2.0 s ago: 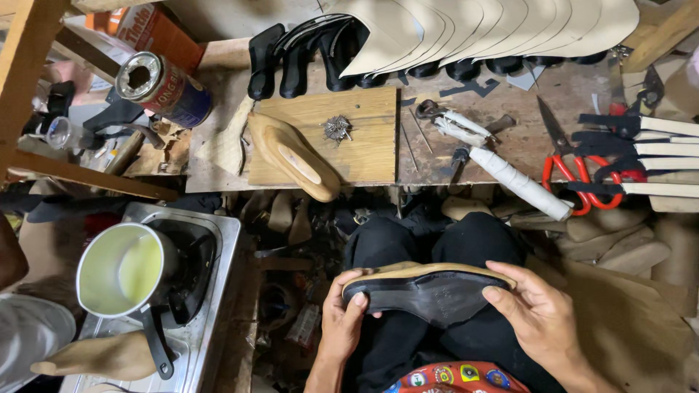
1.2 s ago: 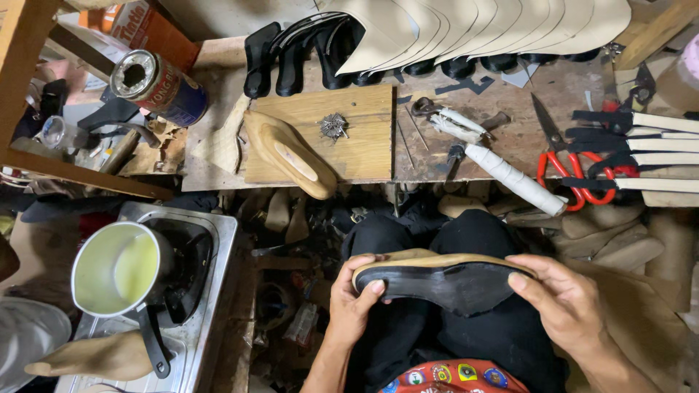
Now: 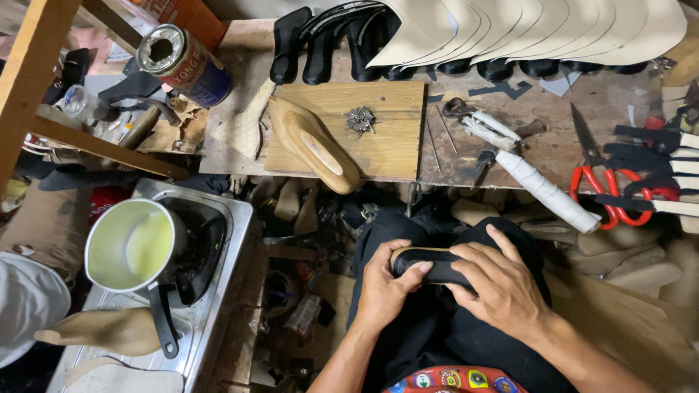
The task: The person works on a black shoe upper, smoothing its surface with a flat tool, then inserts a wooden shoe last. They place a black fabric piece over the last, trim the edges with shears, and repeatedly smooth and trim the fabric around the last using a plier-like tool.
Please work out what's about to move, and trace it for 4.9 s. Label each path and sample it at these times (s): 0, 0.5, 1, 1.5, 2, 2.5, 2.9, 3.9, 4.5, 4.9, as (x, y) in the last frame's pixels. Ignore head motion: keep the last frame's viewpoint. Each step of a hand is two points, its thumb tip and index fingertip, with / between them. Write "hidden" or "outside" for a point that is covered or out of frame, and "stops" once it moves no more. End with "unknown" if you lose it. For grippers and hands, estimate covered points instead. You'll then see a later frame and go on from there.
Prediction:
wooden shoe last with black insole: (442, 265) (563, 201) (603, 270) (648, 293) (695, 277) (696, 292) (689, 189) outside outside outside
hammer with white-wrapped handle: (537, 186) (537, 186) (537, 186) (537, 186) (537, 186) (537, 186) (537, 186) (537, 186) (696, 170) (668, 234)
small metal nail: hidden hidden hidden (593, 200) outside outside outside hidden hidden hidden
left hand: (429, 266)/(415, 246) (547, 199)/(527, 188) (586, 265)/(561, 251) (624, 288)/(598, 274) (696, 276)/(674, 263) outside/(688, 282) outside/(678, 182) outside/(685, 188) outside/(682, 147) outside/(678, 168)
right hand: (456, 289)/(458, 266) (572, 211)/(578, 189) (534, 163)/(537, 162) (591, 201)/(590, 199) outside/(696, 270) outside outside outside outside outside

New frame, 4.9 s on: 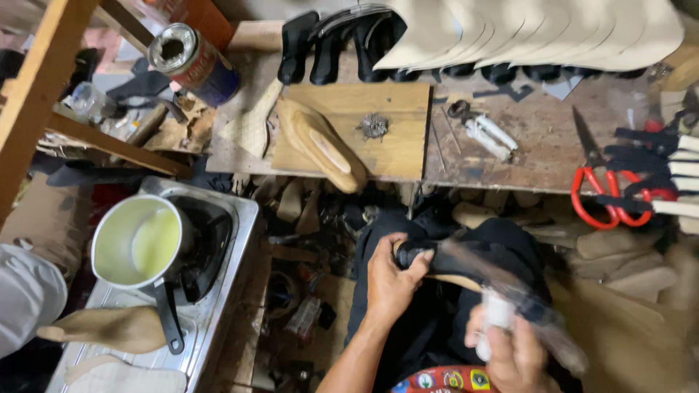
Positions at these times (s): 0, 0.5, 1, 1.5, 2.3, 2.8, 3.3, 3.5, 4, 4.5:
wooden shoe last with black insole: (461, 265) (479, 253) (503, 267) (529, 220) (542, 223) (540, 184) (564, 185) (553, 187) (543, 211) (580, 270)
hammer with white-wrapped handle: (500, 311) (492, 283) (567, 202) (589, 129) stops
small metal nail: hidden hidden hidden hidden hidden hidden hidden hidden (462, 19) (580, 209)
left hand: (430, 250)/(407, 235) (463, 246)/(439, 233) (467, 258)/(443, 242) (477, 229)/(453, 217) (543, 210)/(531, 181) (537, 171)/(528, 149) (559, 161)/(549, 150) (553, 154)/(541, 153) (548, 172)/(534, 172) (583, 223)/(579, 213)
right hand: (484, 307)/(476, 296) (499, 301)/(497, 272) (575, 219)/(591, 188) (647, 192)/outside (538, 248)/(551, 188) (536, 210)/(552, 151) (571, 143)/(567, 122) (517, 50)/(514, 44) (466, 9)/(462, 13) (595, 201)/(582, 205)

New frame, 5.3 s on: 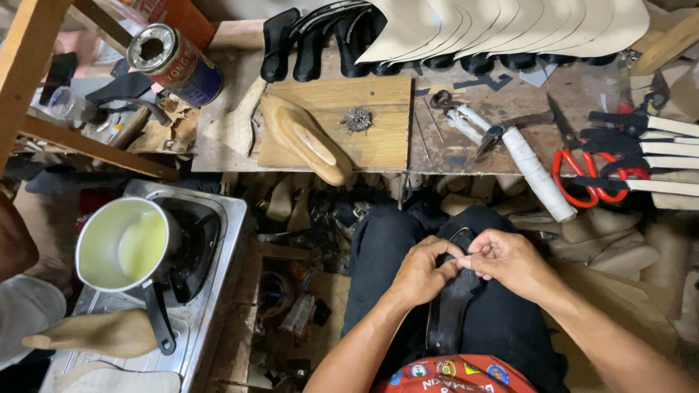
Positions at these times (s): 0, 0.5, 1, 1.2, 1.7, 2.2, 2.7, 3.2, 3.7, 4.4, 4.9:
wooden shoe last with black insole: (452, 297) (472, 274) (481, 271) (493, 280) (500, 270) (497, 274) (491, 277) (481, 272) (473, 235) (459, 231) (479, 234)
hammer with white-wrapped handle: (531, 167) (534, 152) (529, 265) (573, 295) (595, 290) (551, 282) (547, 244) (557, 149) (548, 155) stops
small metal nail: (460, 260) (478, 244) (487, 238) (498, 248) hidden hidden hidden hidden hidden hidden hidden
left hand: (459, 267)/(461, 257) (477, 248)/(476, 244) (485, 240)/(483, 237) (495, 252)/(493, 248) (514, 254)/(498, 233) (511, 257)/(495, 236) (503, 259)/(487, 237) (487, 255)/(470, 221) (427, 228)/(415, 192) (402, 228)/(398, 213) (450, 246)/(425, 214)
right hand: (464, 261)/(470, 258) (533, 175)/(540, 143) (543, 282)/(540, 262) (566, 306)/(572, 289) (593, 304)/(584, 277) (550, 297)/(550, 283) (550, 266)/(549, 245) (548, 167)/(551, 144) (502, 266)/(499, 243) (500, 253)/(499, 228) (514, 247)/(515, 226)

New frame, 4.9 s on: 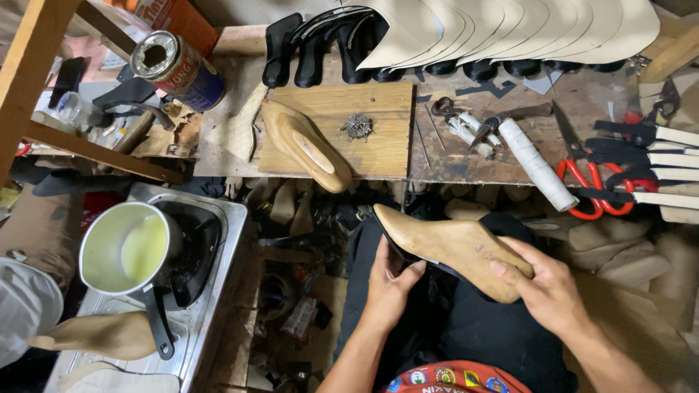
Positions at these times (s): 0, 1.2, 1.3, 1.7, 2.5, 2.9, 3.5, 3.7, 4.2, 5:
wooden shoe last with black insole: (457, 250) (450, 276) (445, 273) (434, 257) (379, 255) (374, 264) (392, 261) (406, 254) (406, 248) (431, 254)
left hand: (420, 265)/(394, 225) (427, 281)/(397, 244) (423, 278)/(393, 242) (411, 258)/(386, 230) (368, 243)/(362, 214) (363, 258)/(350, 235) (378, 266)/(389, 245) (390, 261)/(398, 242) (397, 250)/(404, 235) (408, 246)/(431, 239)
right hand: (497, 268)/(500, 241) (490, 310)/(497, 280) (486, 310)/(494, 280) (474, 295)/(485, 266) (403, 311)/(405, 287) (389, 327)/(398, 307) (418, 315)/(416, 302) (432, 304)/(429, 285) (429, 294)/(425, 273) (467, 268)/(458, 251)

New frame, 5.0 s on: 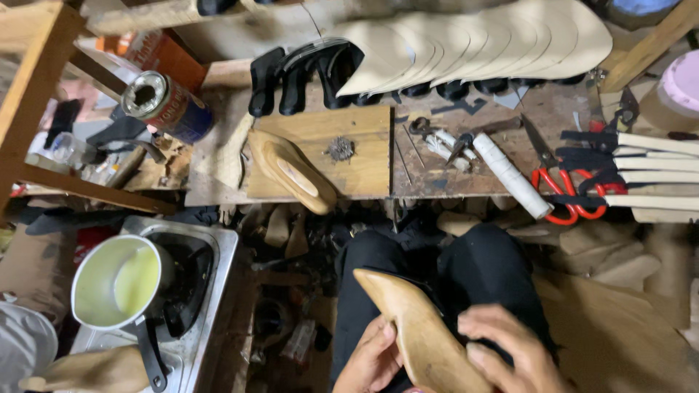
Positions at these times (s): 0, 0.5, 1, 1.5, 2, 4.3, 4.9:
wooden shoe last with black insole: (421, 333) (446, 343) (468, 342) (474, 353) (460, 293) (477, 268) (477, 268)
left hand: (388, 325)/(420, 306) (422, 337)/(444, 321) (452, 340)/(471, 324) (464, 359)/(463, 324) (443, 280)/(438, 271) (401, 237)/(404, 232) (404, 239)/(407, 235)
right hand: (472, 350)/(458, 325) (482, 339)/(475, 328) (501, 342)/(495, 324) (515, 348)/(497, 330) (524, 350)/(506, 296) outside (618, 100)/(626, 81)

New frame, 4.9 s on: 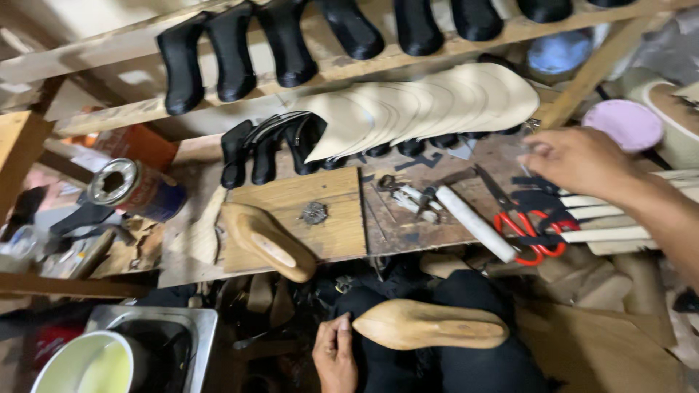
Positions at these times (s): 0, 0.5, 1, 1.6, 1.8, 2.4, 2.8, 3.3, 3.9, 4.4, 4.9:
wooden shoe last with black insole: (429, 326) (429, 326) (429, 326) (429, 326) (429, 326) (429, 326) (429, 326) (429, 326) (401, 352) (472, 373) outside
black shoe upper with cream lining and rhinestone strap: (342, 126) (342, 126) (342, 126) (343, 160) (338, 157) (331, 150) (352, 165) (394, 314) (303, 307) (320, 326) (495, 377)
left hand: (345, 322)/(348, 316) (335, 339)/(338, 335) (341, 363)/(344, 358) (349, 363)/(350, 358) (347, 358)/(348, 354) (341, 342)/(343, 338) (342, 346)/(344, 339) (348, 367)/(336, 334) (277, 344)/(294, 325) (278, 363)/(300, 338) (442, 386)/(453, 375)
right hand: (524, 162)/(529, 143) (369, 154)/(371, 135) (354, 171)/(377, 153) (360, 172)/(372, 158) (355, 171)/(365, 156) (338, 157)/(352, 139) (373, 158)/(370, 135) (450, 366)/(440, 324) (432, 388)/(394, 339) outside/(485, 379) outside/(529, 392)

